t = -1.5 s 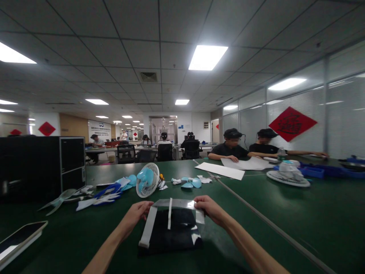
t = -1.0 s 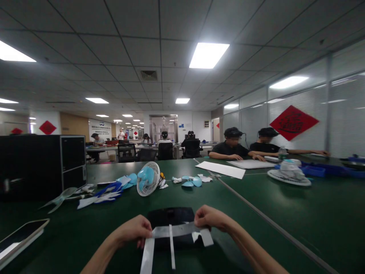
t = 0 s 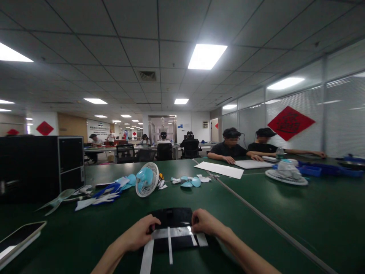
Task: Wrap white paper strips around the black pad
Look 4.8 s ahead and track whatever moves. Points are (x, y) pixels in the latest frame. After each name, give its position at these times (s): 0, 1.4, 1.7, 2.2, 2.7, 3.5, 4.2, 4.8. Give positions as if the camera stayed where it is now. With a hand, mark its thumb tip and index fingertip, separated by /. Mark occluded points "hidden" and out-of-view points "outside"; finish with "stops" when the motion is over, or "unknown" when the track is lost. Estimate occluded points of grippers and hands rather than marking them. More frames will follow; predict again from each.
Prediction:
glossy black pad: (171, 229) (171, 229) (171, 229) (171, 229) (170, 229) (209, 218) (247, 225) (248, 224)
clear tape with white paper strips: (170, 233) (170, 232) (169, 233) (170, 232) (170, 232) (198, 215) (238, 219) (240, 219)
left hand: (153, 237)/(161, 228) (157, 235)/(169, 236) (155, 236)/(162, 240) (152, 237)/(158, 236) (154, 228)/(156, 229) (131, 216)/(134, 216) (133, 219)/(135, 218) (135, 221)/(137, 218)
right hand: (195, 232)/(192, 228) (183, 244)/(173, 240) (191, 243)/(181, 239) (201, 240)/(193, 239) (182, 220)/(178, 214) (209, 202)/(210, 203) (255, 209)/(260, 215) (265, 241)/(265, 238)

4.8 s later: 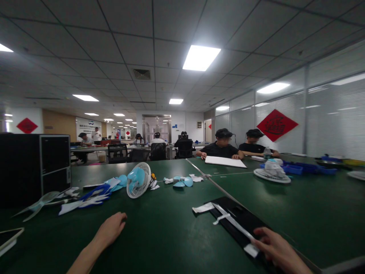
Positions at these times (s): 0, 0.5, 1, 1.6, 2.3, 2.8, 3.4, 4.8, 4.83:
glossy black pad: (238, 223) (238, 223) (238, 223) (235, 221) (229, 232) (168, 238) (164, 234) (160, 232) (160, 233)
clear tape with white paper strips: (228, 217) (223, 197) (204, 178) (206, 192) (206, 192) (206, 192) (204, 186) (207, 175) (207, 175)
left hand: (124, 223)/(126, 220) (124, 224)/(127, 221) (124, 225)/(127, 222) (125, 226)/(127, 222) (125, 225)/(127, 223) (137, 220)/(137, 219) (147, 233)/(145, 216) stops
right hand: (251, 237)/(251, 234) (244, 212)/(240, 213) (209, 190)/(208, 191) (237, 203)/(240, 205) (232, 216)/(231, 219) (171, 220)/(169, 217) (195, 196)/(194, 195) (219, 185)/(218, 188) (219, 184)/(218, 188)

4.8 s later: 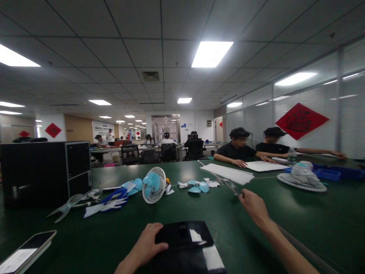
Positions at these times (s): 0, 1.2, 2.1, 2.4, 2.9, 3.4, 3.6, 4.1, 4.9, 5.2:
clear tape with white paper strips: (227, 183) (180, 219) (186, 256) (185, 256) (185, 256) (186, 257) stops
left hand: (167, 246)/(163, 225) (161, 215)/(161, 223) (168, 261)/(160, 266) (166, 260)/(160, 266) (169, 262)/(186, 258) (170, 261)/(185, 259) (169, 260)/(185, 258) (172, 258)/(187, 259) (171, 260)/(178, 265) outside/(174, 271)
right hand: (241, 195)/(241, 198) (202, 221)/(203, 226) (212, 247)/(210, 250) (211, 247)/(210, 248) (211, 246)/(208, 243) outside outside outside/(181, 269) outside/(195, 262) outside/(200, 261)

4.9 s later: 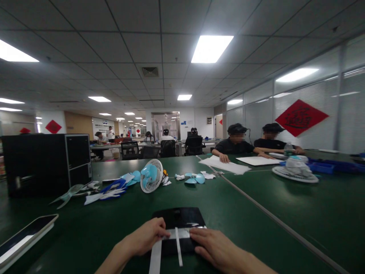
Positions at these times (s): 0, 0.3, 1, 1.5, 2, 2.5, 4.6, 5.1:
glossy black pad: (178, 230) (178, 230) (178, 230) (178, 230) (181, 234) (216, 217) (270, 230) (270, 230)
clear tape with white paper strips: (177, 233) (177, 234) (177, 233) (177, 234) (177, 233) (206, 211) (254, 217) (225, 177)
left hand: (165, 237)/(171, 241) (159, 247)/(166, 245) (160, 253)/(167, 238) (160, 245)/(166, 240) (140, 207)/(139, 211) (136, 213)/(136, 215) (136, 216)/(136, 217) (136, 217)/(135, 216)
right hand: (197, 250)/(186, 237) (201, 248)/(191, 237) (206, 250)/(196, 234) (204, 239)/(196, 235) (179, 218)/(175, 211) (219, 200)/(219, 200) (277, 236)/(272, 235) (237, 188)/(234, 189)

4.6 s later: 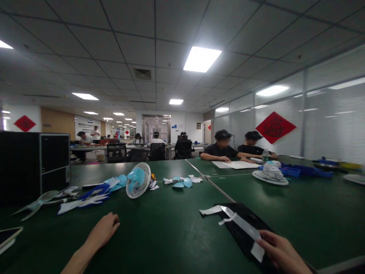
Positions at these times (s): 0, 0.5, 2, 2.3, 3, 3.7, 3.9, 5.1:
glossy black pad: (245, 231) (245, 231) (245, 231) (245, 231) (250, 230) (216, 232) (178, 244) (162, 245)
clear tape with white paper strips: (234, 218) (210, 181) (211, 197) stops
left hand: (119, 223)/(119, 224) (119, 224)/(118, 224) (118, 225)/(117, 224) (118, 226)/(118, 224) (120, 224)/(119, 223) (121, 220)/(120, 224) (127, 217)/(125, 224) (146, 242)/(146, 222)
right hand: (254, 235)/(250, 235) (221, 191)/(219, 192) unknown

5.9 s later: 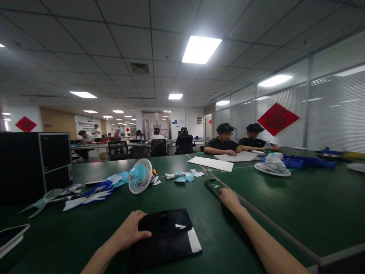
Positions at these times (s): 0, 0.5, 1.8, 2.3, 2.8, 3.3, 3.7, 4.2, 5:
clear tape with white paper strips: (214, 188) (212, 173) (164, 205) (165, 227) (163, 236) stops
left hand: (151, 234)/(149, 216) (151, 232)/(149, 215) (143, 201)/(146, 205) (146, 232)/(143, 235) (143, 244)/(140, 246) (142, 244)/(141, 246) (145, 244)/(164, 236) (146, 245)/(166, 239) (149, 243)/(163, 241)
right hand: (224, 194)/(221, 197) (228, 182)/(225, 184) (189, 212)/(189, 215) (190, 221)/(194, 223) (189, 228)/(189, 229) (189, 228)/(188, 228) (189, 228)/(188, 227) (179, 234)/(172, 236) (169, 269)/(161, 258)

